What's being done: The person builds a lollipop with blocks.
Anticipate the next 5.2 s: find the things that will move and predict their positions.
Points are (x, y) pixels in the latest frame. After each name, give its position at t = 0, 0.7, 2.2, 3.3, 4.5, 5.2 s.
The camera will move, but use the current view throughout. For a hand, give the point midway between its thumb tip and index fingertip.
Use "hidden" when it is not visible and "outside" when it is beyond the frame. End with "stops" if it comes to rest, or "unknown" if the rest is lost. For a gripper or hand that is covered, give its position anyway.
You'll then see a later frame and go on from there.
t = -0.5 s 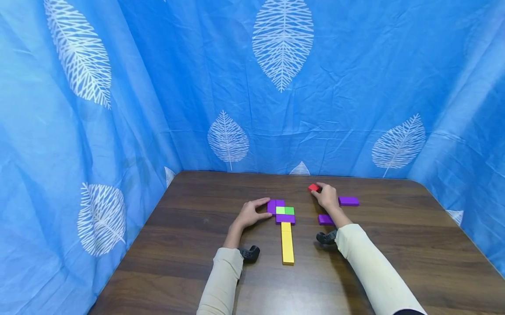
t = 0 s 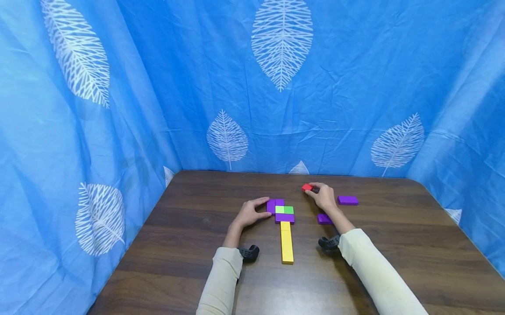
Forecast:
small red cube: (307, 187) (292, 201) (288, 203) stops
purple rectangular block: (348, 199) (348, 199) (348, 199) (348, 199) (345, 202) (320, 194)
right hand: (310, 188) (295, 200) (290, 204) (334, 191) (354, 203) (329, 194)

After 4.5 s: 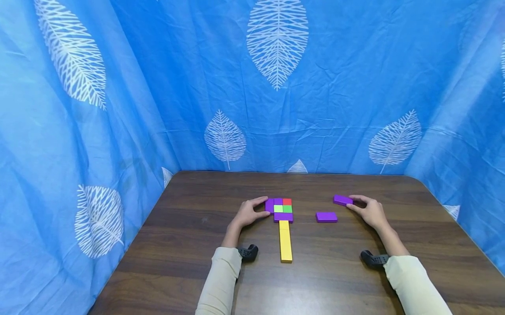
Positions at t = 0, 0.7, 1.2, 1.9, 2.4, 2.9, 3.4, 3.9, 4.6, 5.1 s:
purple rectangular block: (343, 200) (319, 192) (293, 187) (283, 194) stops
right hand: (352, 201) (327, 192) (300, 187) (289, 193) (289, 194) unknown

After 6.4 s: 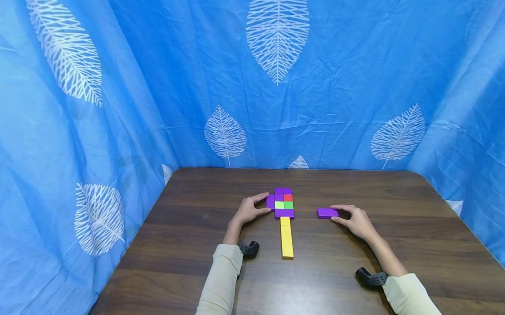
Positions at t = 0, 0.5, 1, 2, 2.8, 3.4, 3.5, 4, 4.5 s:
purple rectangular block: (327, 213) (316, 205) (307, 200) (306, 203) (304, 202) (301, 203) stops
right hand: (334, 213) (323, 207) (312, 203) (308, 203) (305, 203) (302, 203) stops

